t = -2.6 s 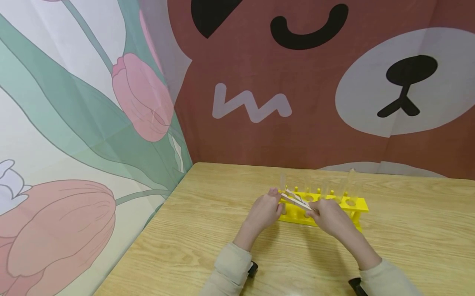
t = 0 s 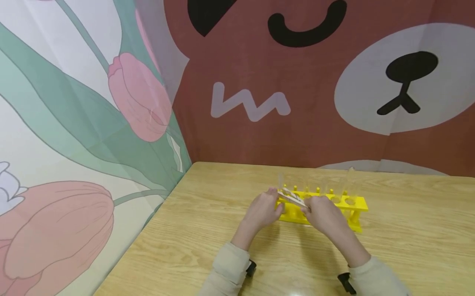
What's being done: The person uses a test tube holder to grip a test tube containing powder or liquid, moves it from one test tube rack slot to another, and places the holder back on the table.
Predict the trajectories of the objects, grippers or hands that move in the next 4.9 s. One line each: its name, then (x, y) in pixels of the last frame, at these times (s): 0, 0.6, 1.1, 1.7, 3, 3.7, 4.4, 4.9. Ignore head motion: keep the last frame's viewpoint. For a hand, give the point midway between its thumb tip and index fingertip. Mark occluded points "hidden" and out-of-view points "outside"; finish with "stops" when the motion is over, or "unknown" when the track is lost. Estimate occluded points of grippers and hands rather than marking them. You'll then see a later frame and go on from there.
white test tube holder clamp: (295, 200) (295, 199) (296, 199) (296, 200) (300, 200) (304, 200) stops
right hand: (306, 214) (305, 213) (306, 213) (307, 215) (310, 217) (312, 217) (315, 216) (315, 220)

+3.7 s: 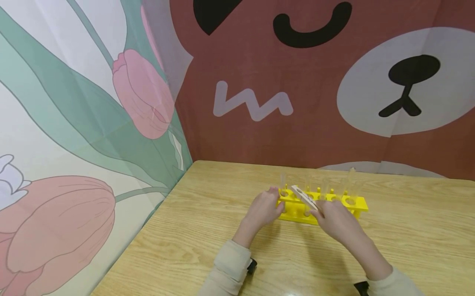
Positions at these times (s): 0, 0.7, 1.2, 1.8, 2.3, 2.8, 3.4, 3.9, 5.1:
white test tube holder clamp: (307, 200) (307, 201) (306, 203) (308, 207) (311, 209) (314, 213) (315, 217) (318, 221) (323, 228)
right hand: (314, 217) (318, 215) (317, 219) (321, 224) (324, 229) (326, 234) (328, 237) (332, 241) (339, 248)

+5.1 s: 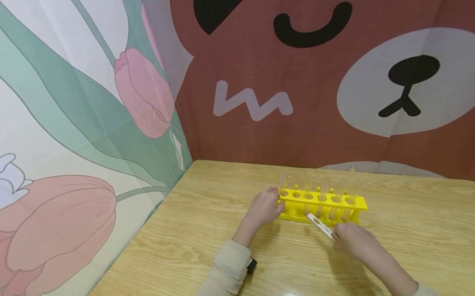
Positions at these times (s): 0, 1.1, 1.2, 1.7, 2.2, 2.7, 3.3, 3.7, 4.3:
white test tube holder clamp: (323, 228) (325, 233) (325, 233) (324, 235) (325, 237) (325, 238) (324, 240) stops

